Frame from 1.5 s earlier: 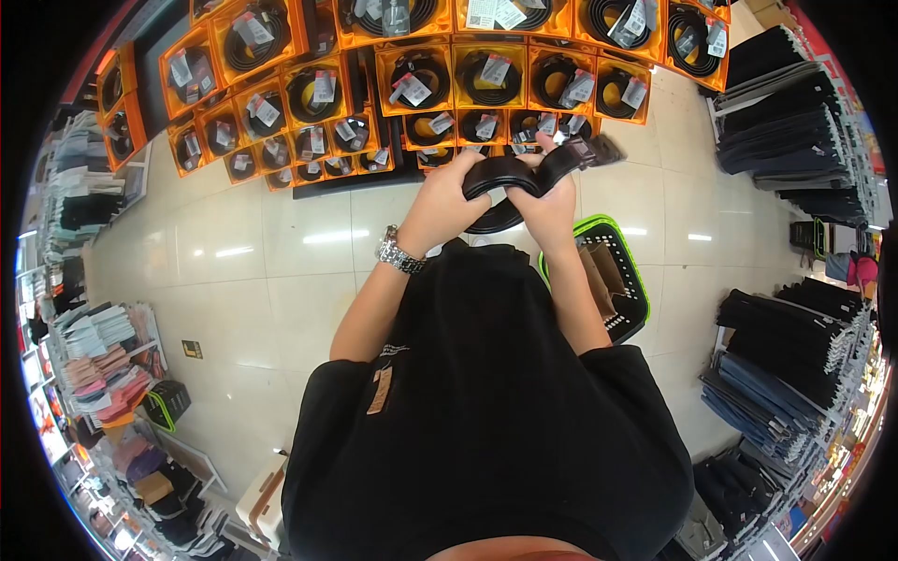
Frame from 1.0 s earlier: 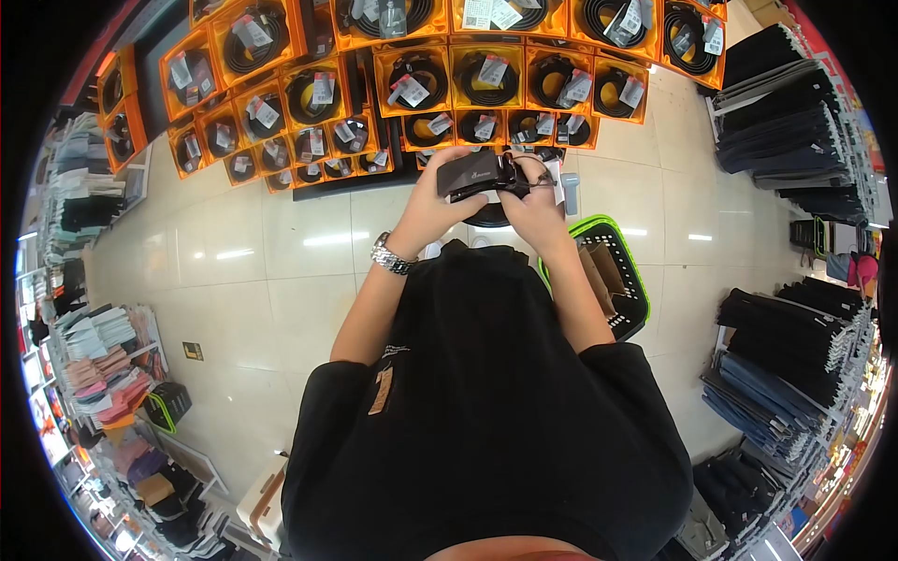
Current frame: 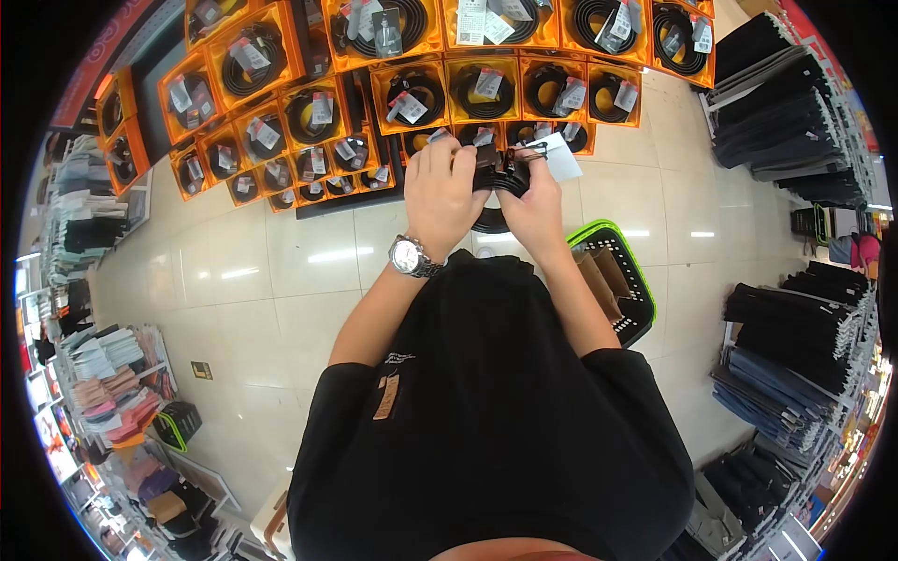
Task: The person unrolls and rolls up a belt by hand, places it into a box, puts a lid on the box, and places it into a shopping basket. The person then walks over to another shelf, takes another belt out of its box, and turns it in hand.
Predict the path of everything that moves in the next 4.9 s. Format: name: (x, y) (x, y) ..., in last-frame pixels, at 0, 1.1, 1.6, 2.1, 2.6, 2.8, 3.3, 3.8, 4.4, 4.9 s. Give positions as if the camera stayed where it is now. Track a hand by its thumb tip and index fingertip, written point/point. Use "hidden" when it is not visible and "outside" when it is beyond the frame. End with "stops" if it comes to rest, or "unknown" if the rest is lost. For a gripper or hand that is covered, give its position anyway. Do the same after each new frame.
coiled black belt with tags: (494, 185) (477, 176) (459, 170) (425, 129) (453, 108) (438, 101) (442, 132) (455, 159) (462, 171) (469, 180)
left hand: (477, 184)/(471, 146) (436, 192)/(463, 146) (441, 164)/(434, 140) (402, 129)/(379, 102) (406, 96)/(406, 69) (398, 94)/(393, 74) (421, 129)/(401, 108) (429, 151)/(428, 138) (439, 169)/(433, 158) (447, 170)/(438, 155)
right hand: (499, 188)/(512, 153) (461, 209)/(473, 188) (440, 210)/(443, 189) (468, 213)/(459, 182) (459, 186)/(432, 164) (455, 212)/(407, 180) (510, 163)/(452, 173) (526, 109)/(466, 121) (489, 106)/(473, 133) (475, 162)/(474, 145)

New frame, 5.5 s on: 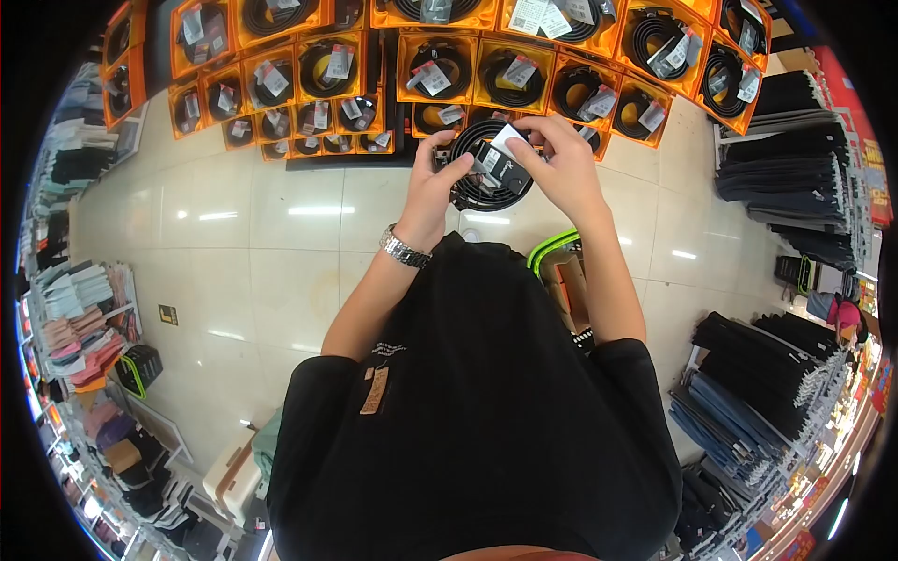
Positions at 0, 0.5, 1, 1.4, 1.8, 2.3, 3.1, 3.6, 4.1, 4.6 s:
coiled black belt with tags: (490, 167) (508, 155) (614, 107) (697, 40) outside outside outside outside outside outside
left hand: (466, 157)/(456, 135) (489, 147)/(473, 118) (600, 91)/(584, 51) (695, 15)/outside outside unknown
right hand: (515, 143)/(522, 130) (541, 139)/(557, 104) (659, 125)/(654, 100) (745, 50)/(725, 38) (745, 3)/outside outside outside outside outside (703, 10)/outside

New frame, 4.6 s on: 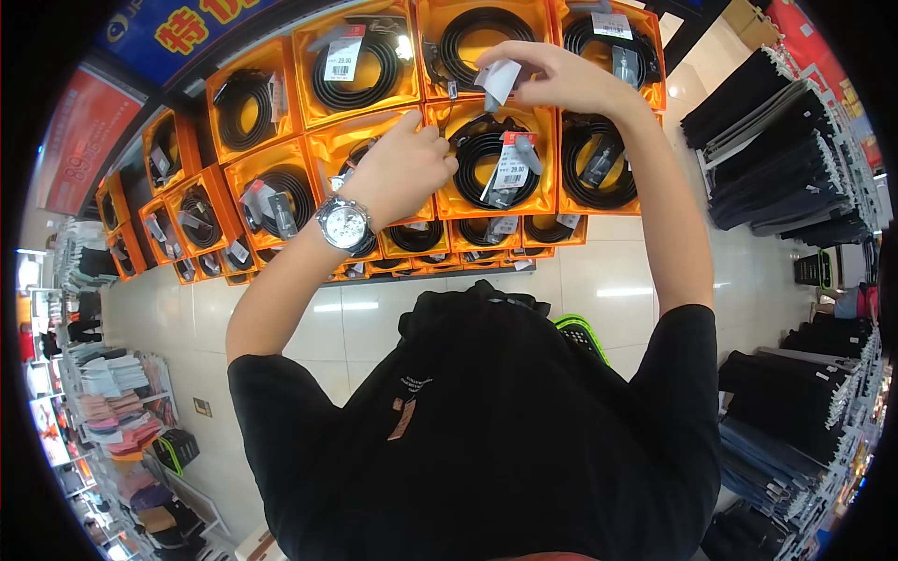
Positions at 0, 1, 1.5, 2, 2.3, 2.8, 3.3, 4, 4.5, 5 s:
left hand: (431, 173)/(436, 170) (442, 179)/(443, 168) (436, 175)/(436, 162) (434, 173)/(435, 165) (433, 170)/(434, 162) (433, 33)/(443, 8) (435, 8)/outside (470, 12)/(461, 10) (447, 38)/(442, 33) (475, 56)/(468, 44)
right hand: (516, 94)/(479, 67) (484, 116)/(453, 119) (473, 66)/(505, 51) (496, 57)/(494, 30) (505, 45)/(503, 20) (507, 43)/(517, 21) (512, 36)/(524, 24) (510, 28)/(520, 7) (514, 33)/(506, 7) (505, 42)/(514, 30)

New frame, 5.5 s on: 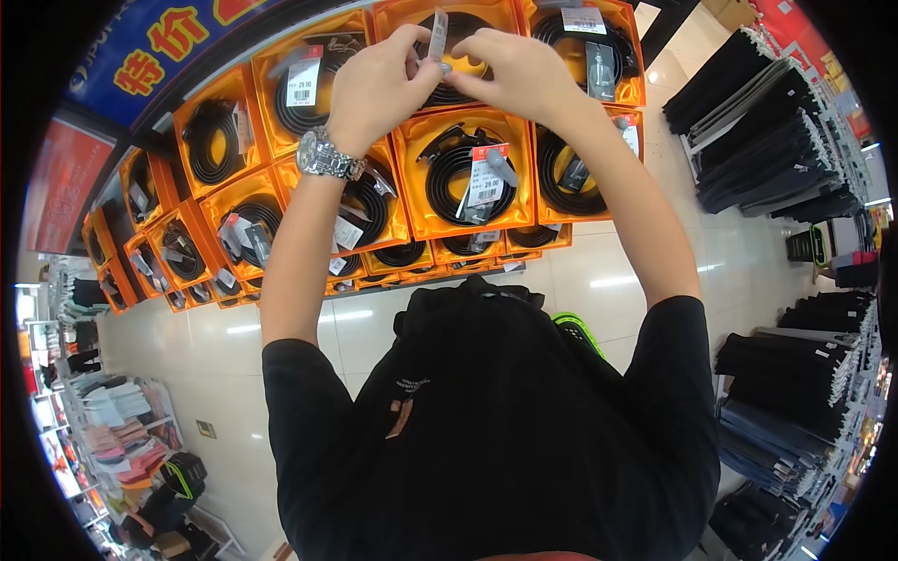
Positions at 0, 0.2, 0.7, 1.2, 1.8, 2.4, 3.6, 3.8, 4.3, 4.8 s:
left hand: (432, 65)/(427, 40) (428, 61)/(428, 27) (399, 53)/(396, 43) (390, 69)/(390, 57) (393, 66)/(391, 82) (382, 67)/(389, 74) (405, 69)/(378, 71) (402, 66)/(377, 71) (400, 47)/(373, 48) (391, 24)/(377, 28)
right hand: (454, 75)/(458, 53) (441, 81)/(445, 60) (442, 69)/(457, 55) (434, 77)/(443, 56) (419, 90)/(414, 64) (476, 34)/(475, 16) (457, 89)/(468, 70) (461, 74)/(465, 51) (460, 70)/(467, 47) (445, 78)/(459, 43)

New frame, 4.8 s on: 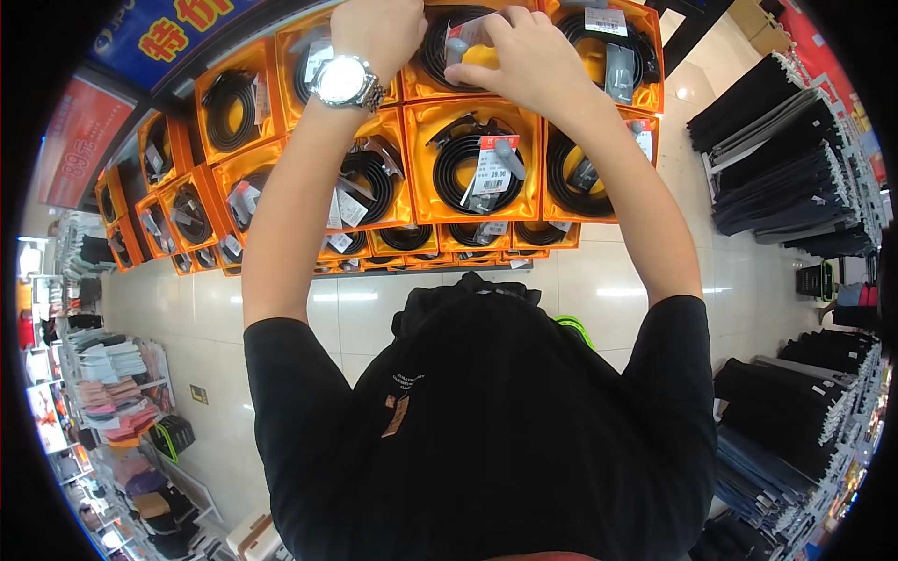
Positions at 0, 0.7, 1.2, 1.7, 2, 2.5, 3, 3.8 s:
left hand: (412, 9)/(398, 12) (440, 12)/(426, 4) (434, 13)/(423, 10) (405, 16)/(422, 4) (451, 37)/(431, 25) (373, 29)/(387, 29) (365, 17)/(380, 15) (390, 1)/(401, 2)
right hand: (459, 65)/(476, 32) (512, 32)/(506, 1) (507, 24)/outside (487, 18)/outside (485, 25)/(486, 6) (463, 26)/outside (471, 21)/outside (479, 19)/(495, 2)

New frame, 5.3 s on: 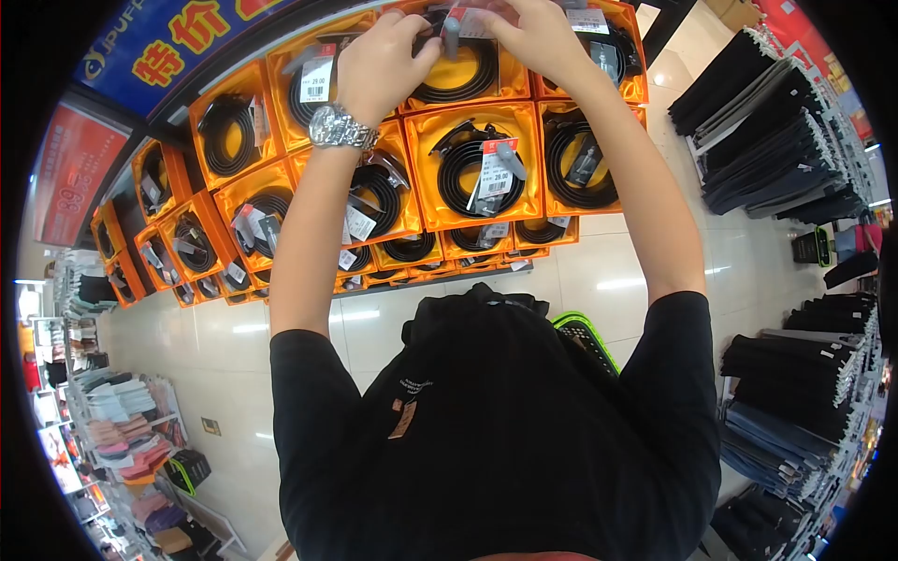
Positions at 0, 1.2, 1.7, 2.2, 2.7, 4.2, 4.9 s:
left hand: (437, 42)/(423, 25) (431, 9)/(435, 4) (425, 30)/(427, 16) (421, 55)/(415, 53) (418, 59)/(418, 50) (445, 80)/(438, 76) (457, 90)/(450, 82)
right hand: (477, 11)/(477, 3) (478, 22)/outside (477, 14)/outside (450, 54)/(450, 46) (457, 78)/(459, 64) (467, 78)/(472, 72) (501, 88)/(505, 78)

